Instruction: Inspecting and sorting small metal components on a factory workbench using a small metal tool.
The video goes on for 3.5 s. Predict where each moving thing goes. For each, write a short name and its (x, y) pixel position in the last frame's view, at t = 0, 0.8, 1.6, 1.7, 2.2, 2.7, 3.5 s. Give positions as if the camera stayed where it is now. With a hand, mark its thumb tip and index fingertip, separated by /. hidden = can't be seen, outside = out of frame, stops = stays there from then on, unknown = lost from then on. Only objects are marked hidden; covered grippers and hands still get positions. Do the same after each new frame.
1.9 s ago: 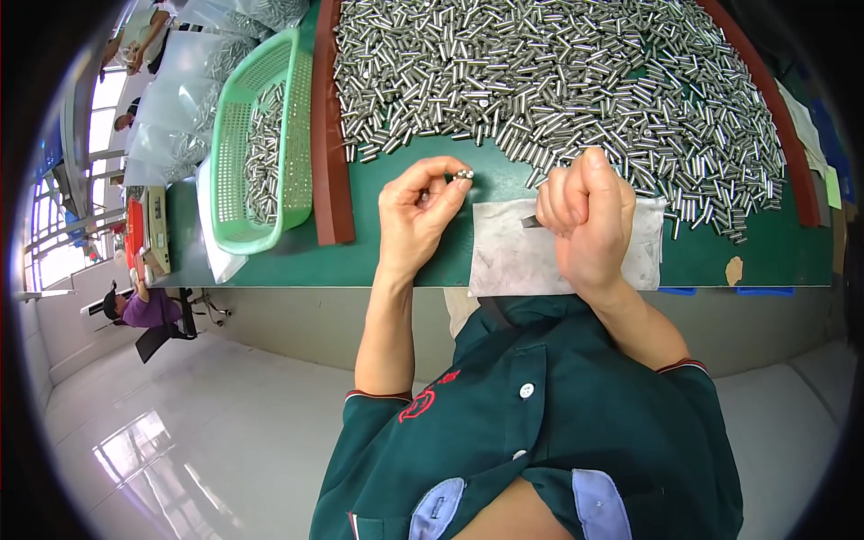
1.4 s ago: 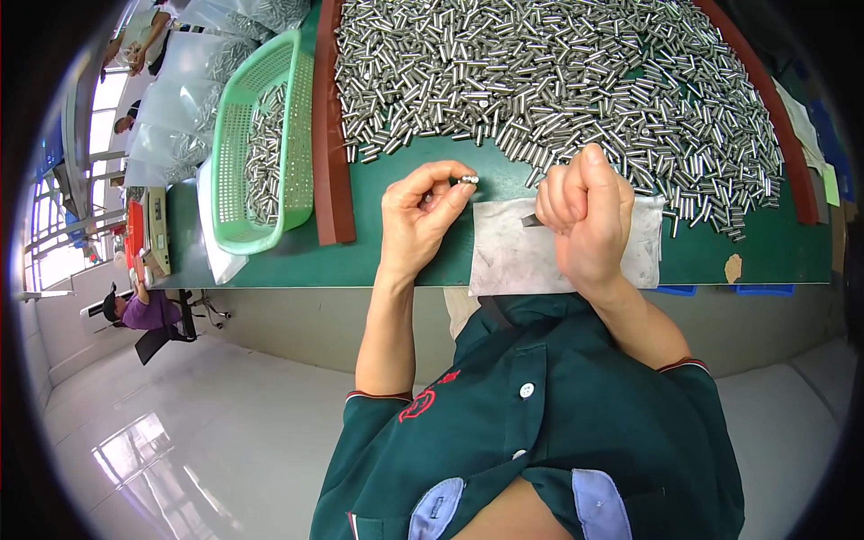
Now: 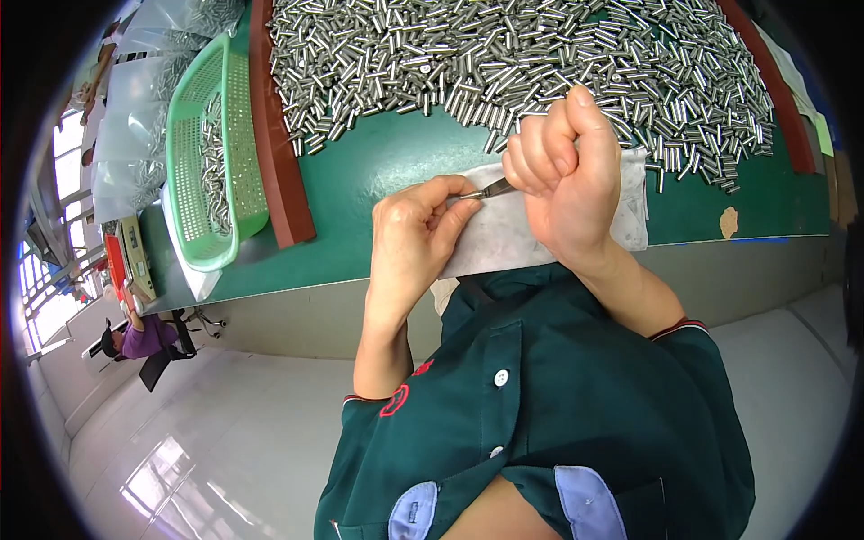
bunch of small steel pins: (467, 196) (471, 195) (425, 172) (425, 172) (435, 179) (448, 181) hidden
left hand: (467, 207)/(461, 195) (470, 205)/(463, 191) (407, 166)/(442, 155) (406, 166)/(440, 156) (417, 168)/(453, 165) (436, 177)/(463, 169) (424, 116)/(414, 115)
right hand: (577, 93)/(567, 165) (516, 126)/(516, 195) (546, 105)/(540, 178) stops

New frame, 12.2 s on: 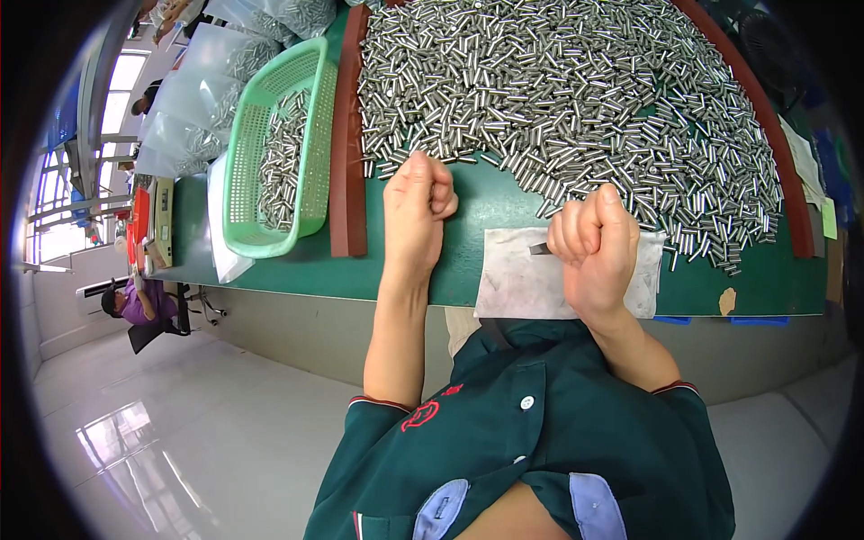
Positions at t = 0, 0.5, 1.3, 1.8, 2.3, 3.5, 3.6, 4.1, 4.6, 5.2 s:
bunch of small steel pins: hidden (451, 186) (446, 189) (420, 188) hidden (452, 167) (452, 167) hidden hidden hidden
left hand: (414, 156)/(442, 174) (475, 169)/(465, 172) (439, 168)/(454, 163) (434, 158)/(429, 163) (473, 171)/(463, 166) (447, 171)/(455, 162) (446, 169)/(456, 162) (433, 156)/(454, 179) (492, 177)/(476, 171) (471, 180)/(456, 176)

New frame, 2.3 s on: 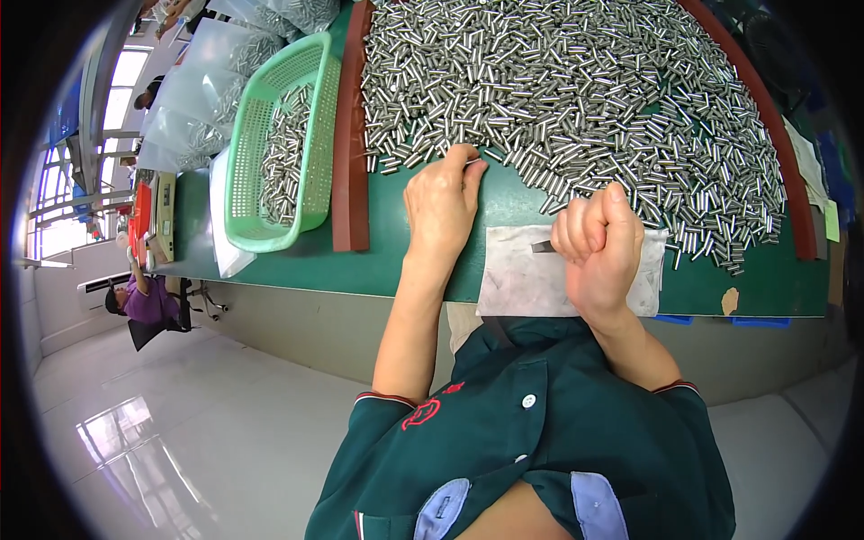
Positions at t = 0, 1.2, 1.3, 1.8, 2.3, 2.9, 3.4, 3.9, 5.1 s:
bunch of small steel pins: hidden (455, 162) (456, 163) hidden hidden hidden (462, 167) (479, 169) (521, 249)
left hand: (477, 167)/(467, 162) (451, 166)/(459, 158) (450, 164)/(460, 157) (437, 151)/(458, 174) (495, 173)/(480, 167) (475, 175)/(459, 172) (458, 168)/(462, 163) (470, 172)/(479, 165) (512, 255)/(506, 254)

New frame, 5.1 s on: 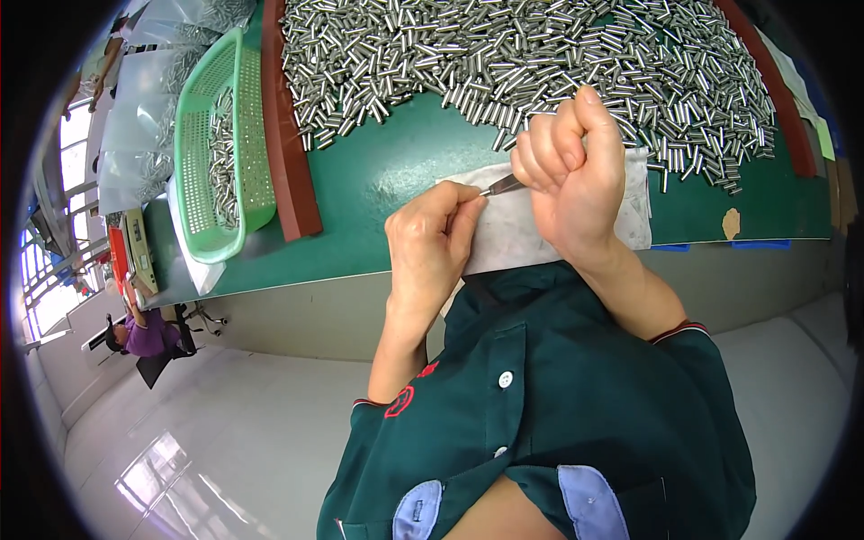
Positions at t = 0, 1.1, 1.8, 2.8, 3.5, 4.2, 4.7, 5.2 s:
bunch of small steel pins: (481, 194) (416, 174) hidden hidden hidden hidden hidden hidden
bunch of small steel pins: hidden hidden hidden (405, 122) (393, 128) (384, 129) (377, 147) (477, 200)
left hand: (472, 202)/(464, 202) (409, 182)/(428, 172) (144, 195)/(150, 181) (399, 132)/(394, 124) (395, 134)/(398, 125) (385, 135)/(387, 124) (354, 136)/(380, 132) (476, 210)/(474, 198)

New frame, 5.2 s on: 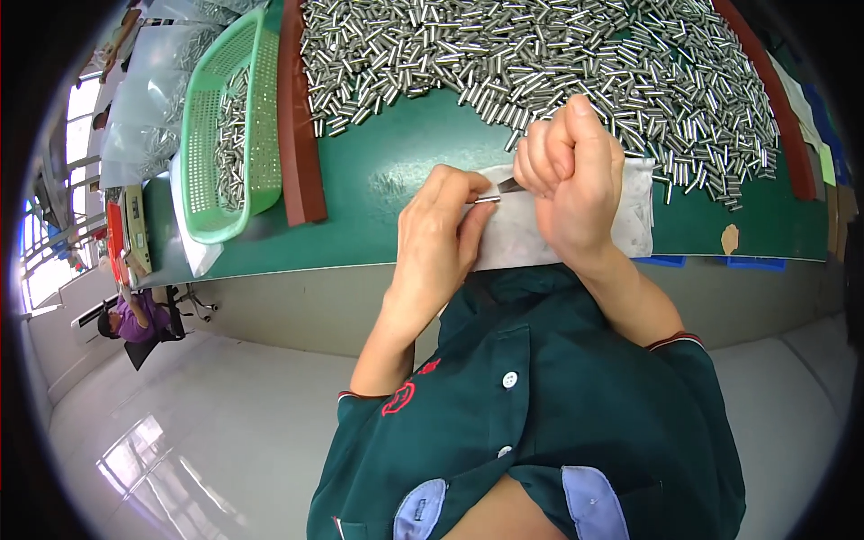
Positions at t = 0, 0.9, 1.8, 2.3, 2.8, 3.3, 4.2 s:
bunch of small steel pins: hidden hidden hidden (356, 114) (419, 149) (430, 145) (442, 137)
left hand: (484, 208)/(483, 196) (481, 204)/(475, 199) (472, 191)/(466, 186) (364, 124)/(354, 128) (419, 161)/(408, 150) (430, 154)/(411, 157) (437, 149)/(434, 134)
right hand: (580, 99)/(565, 167) (591, 97)/(581, 166) (551, 126)/(546, 189) (553, 119)/(554, 186) (563, 115)/(557, 182) (569, 110)/(562, 178) unknown

